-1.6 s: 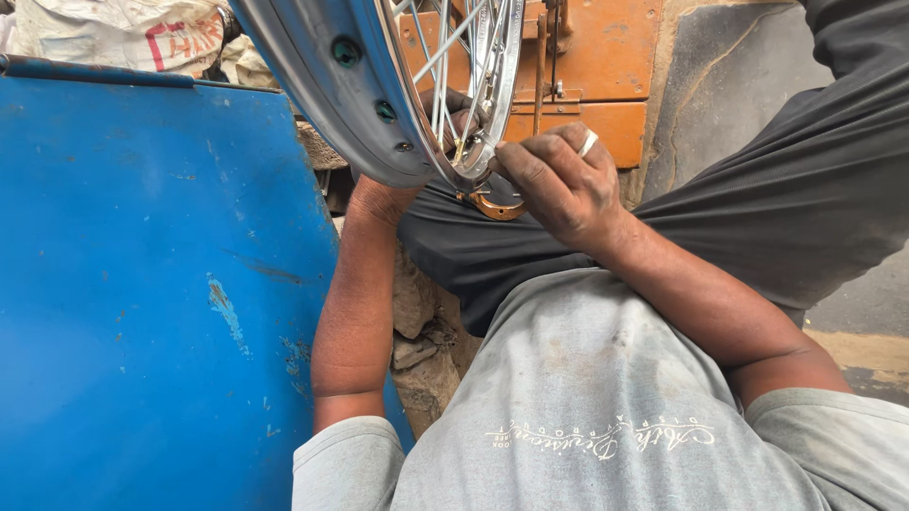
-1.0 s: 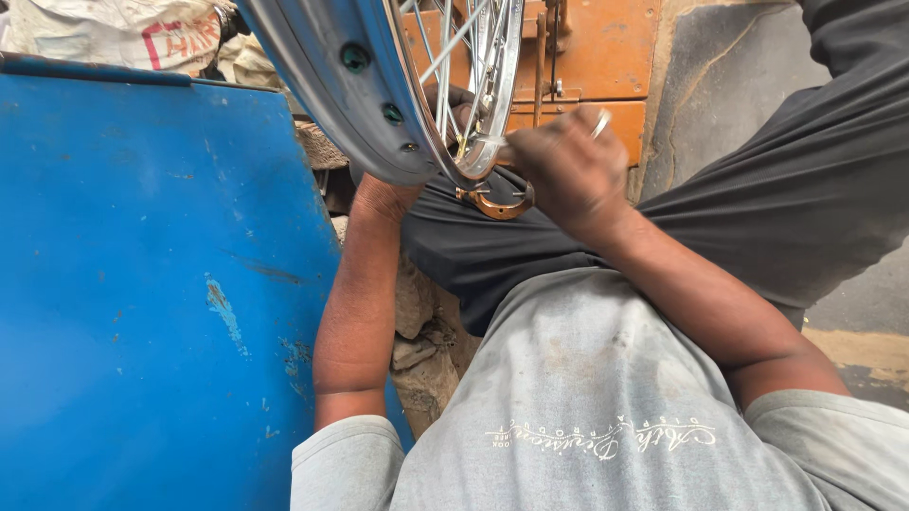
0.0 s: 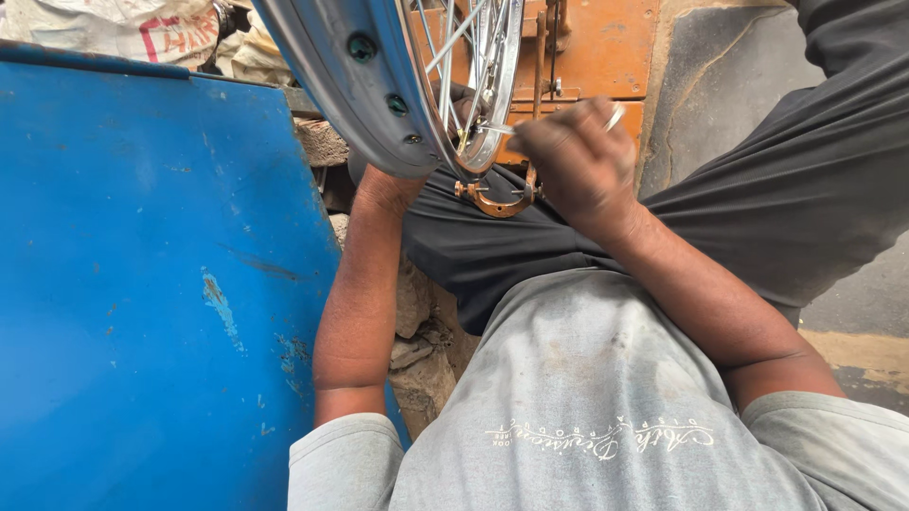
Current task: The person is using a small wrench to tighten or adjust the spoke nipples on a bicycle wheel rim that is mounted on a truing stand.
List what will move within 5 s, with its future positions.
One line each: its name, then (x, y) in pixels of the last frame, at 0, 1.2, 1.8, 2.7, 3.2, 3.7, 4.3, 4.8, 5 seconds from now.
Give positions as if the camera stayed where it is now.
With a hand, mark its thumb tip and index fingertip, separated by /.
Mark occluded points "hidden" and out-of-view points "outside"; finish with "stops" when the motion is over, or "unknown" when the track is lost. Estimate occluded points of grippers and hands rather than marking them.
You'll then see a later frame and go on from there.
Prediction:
small metal spoke wrench: (501, 129) (513, 114) (479, 133) (494, 107) (487, 122) (518, 82) (496, 110) (519, 90) (513, 88)
chrome spoked wheel: (406, 78) (394, 84) (401, 83) (404, 83) (401, 84) (394, 78) (392, 73) (415, 42) (415, 42)
left hand: (456, 120)/(451, 101) (459, 112)/(458, 95) (454, 122)/(455, 109) (462, 113)/(463, 99) (466, 102)/(469, 90) (455, 101)/(453, 87) (440, 119)/(445, 99) outside outside/(784, 503)
right hand: (515, 139)/(525, 130) (523, 117)/(532, 112) (499, 149)/(498, 131) (509, 107)/(513, 102) (505, 119)/(502, 118) (538, 80)/(541, 78) (505, 114)/(512, 103) (543, 71)/(532, 79) (537, 72)/(528, 80)

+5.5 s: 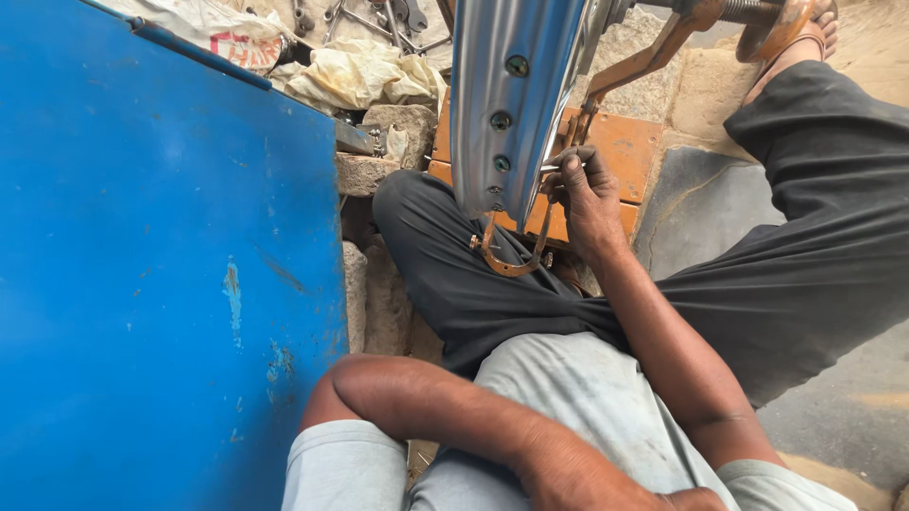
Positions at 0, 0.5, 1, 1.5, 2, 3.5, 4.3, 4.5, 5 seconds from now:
small metal spoke wrench: (554, 168) (566, 163) (563, 172) (549, 178) (563, 155) (537, 177) (534, 173) (551, 161) (535, 164)
chrome spoked wheel: (520, 102) (537, 96) (526, 103) (513, 107) (500, 103) (498, 120) (500, 121) (498, 120) (493, 120)
left hand: outside outside (638, 487)/(681, 471) (450, 175)/(454, 144) (490, 141)/(506, 148) (520, 152)/(512, 141) stops
right hand: (570, 157)/(561, 164) (567, 154)/(565, 157) (573, 163)/(563, 169) (541, 174)/(543, 173) (575, 143)/(566, 149) (530, 183)/(541, 180) (551, 170)/(551, 170) (576, 151)/(570, 156) (554, 158)/(548, 161)

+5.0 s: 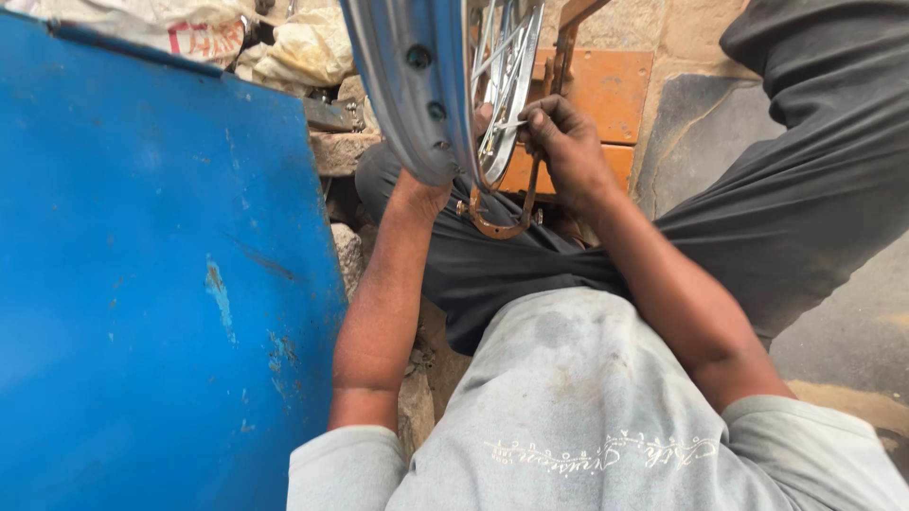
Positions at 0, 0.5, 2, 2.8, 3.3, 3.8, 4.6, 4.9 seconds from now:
small metal spoke wrench: (514, 125) (522, 127) (496, 159) (533, 127) (506, 149) (520, 146) (547, 140) (538, 163)
chrome spoked wheel: (447, 85) (453, 87) (444, 93) (442, 84) outside outside (507, 2) (515, 7)
left hand: (493, 116)/(485, 105) (493, 119)/(485, 109) (492, 125)/(484, 109) (486, 135)/(478, 116) (451, 154)/(446, 139) (467, 148)/(466, 127) (501, 146)/(506, 120) (503, 129)/(512, 120)
right hand: (534, 116)/(528, 120) (531, 124)/(527, 124) (511, 149)/(512, 142) (548, 129)/(545, 125) (528, 142)/(520, 143) (532, 177)/(517, 154) (566, 136)/(572, 125) (546, 157)/(550, 150)

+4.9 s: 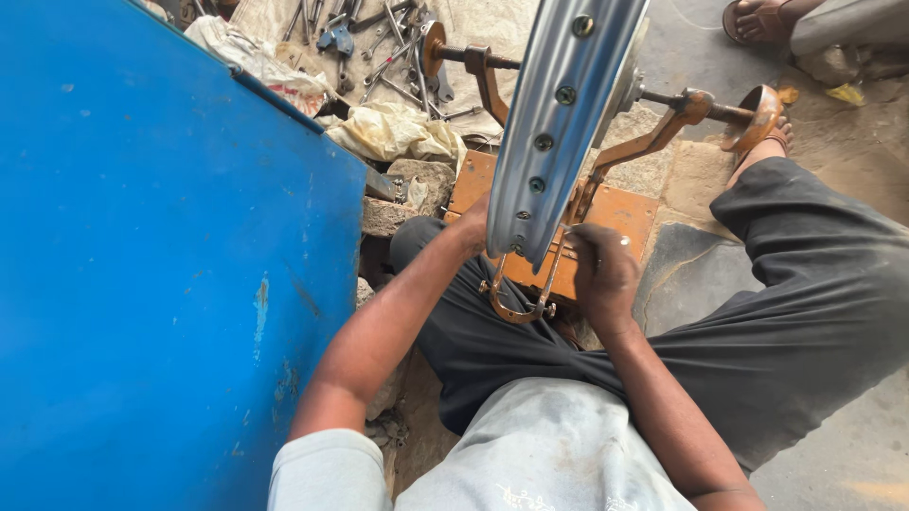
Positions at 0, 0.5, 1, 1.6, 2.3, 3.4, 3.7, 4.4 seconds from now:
small metal spoke wrench: (567, 238) (563, 221) (560, 219) (550, 219) (556, 219) (559, 215) (535, 218) (540, 221)
chrome spoked wheel: (565, 121) (553, 121) (539, 123) (547, 130) (514, 154) (501, 153) stops
left hand: (535, 208)/(543, 203) (529, 202)/(537, 197) (523, 209)/(530, 204) (534, 216)/(538, 211) (512, 212)/(514, 203) (505, 215)/(508, 203) (509, 213)/(509, 211) (515, 209)/(516, 205)
right hand: (574, 235)/(579, 230) (573, 231)/(578, 228) (574, 228)/(578, 226) (547, 236)/(551, 225) (562, 223)/(563, 219) (579, 212)/(571, 214) (548, 232)/(550, 228) (535, 228)/(544, 221)

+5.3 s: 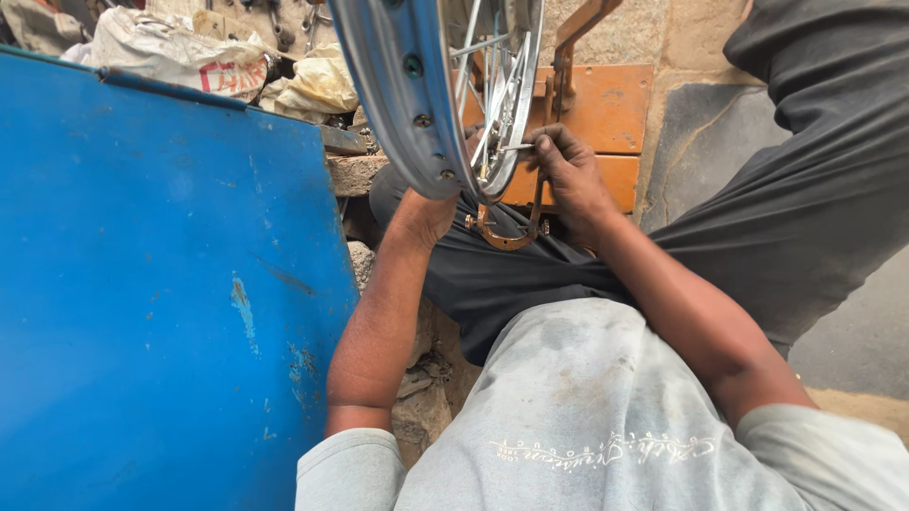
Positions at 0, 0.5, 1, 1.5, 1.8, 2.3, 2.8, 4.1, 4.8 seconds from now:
small metal spoke wrench: (520, 146) (509, 154) (508, 134) (513, 152) (502, 163) (506, 160) (513, 133) (508, 166) (505, 172)
chrome spoked wheel: (443, 88) (412, 72) (409, 71) (402, 73) (401, 75) (404, 76) (417, 78) (417, 88) (417, 89)
left hand: (477, 145)/(487, 142) (481, 146)/(479, 145) (484, 140)/(481, 140) (473, 130)/(471, 130) (475, 130)/(473, 131) (478, 130)/(478, 135) (482, 135)/(482, 137) (483, 133)/(479, 135) (483, 130)/(484, 141)
right hand: (540, 139)/(532, 142) (521, 166)/(525, 155) (530, 116)/(523, 120) (519, 164)/(528, 156) (507, 189)/(515, 165) (508, 195)/(513, 174) (535, 118)/(522, 117) (529, 178)/(530, 173) (530, 178)/(527, 178)

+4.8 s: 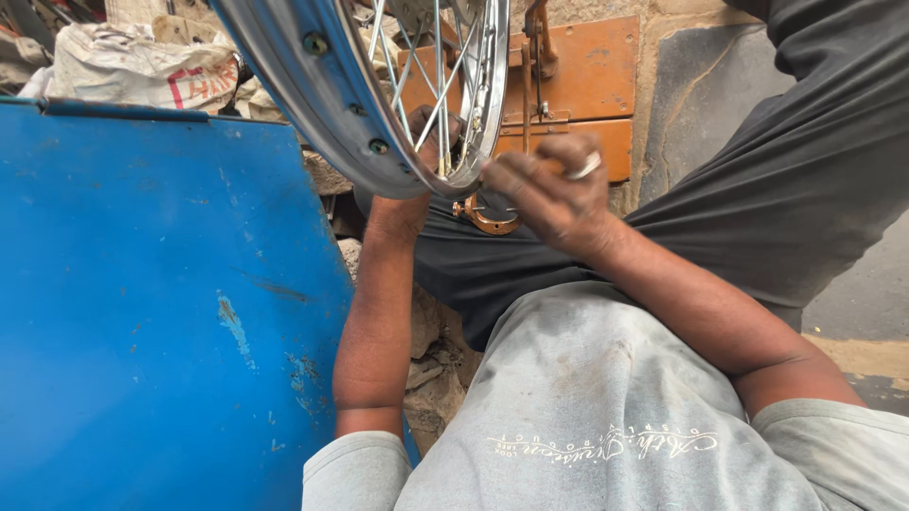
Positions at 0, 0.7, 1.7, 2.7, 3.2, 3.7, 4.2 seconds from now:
small metal spoke wrench: (480, 160) (497, 139) (525, 96) (502, 123) (488, 154) (517, 125) (476, 159)
chrome spoked wheel: (379, 82) (388, 85) (395, 83) (406, 86) stops
left hand: (454, 118)/(457, 129) (442, 128)/(448, 121) (447, 149)/(442, 120) (461, 137)/(461, 128) (459, 137)/(459, 128) (456, 141)/(455, 130) (456, 146)/(457, 135)
right hand: (507, 165)/(503, 164) (512, 148)/(518, 140) (550, 92)/(542, 99) (516, 119)/(512, 116) (508, 165)/(511, 153) (537, 126)/(532, 124) (498, 174)/(496, 156)

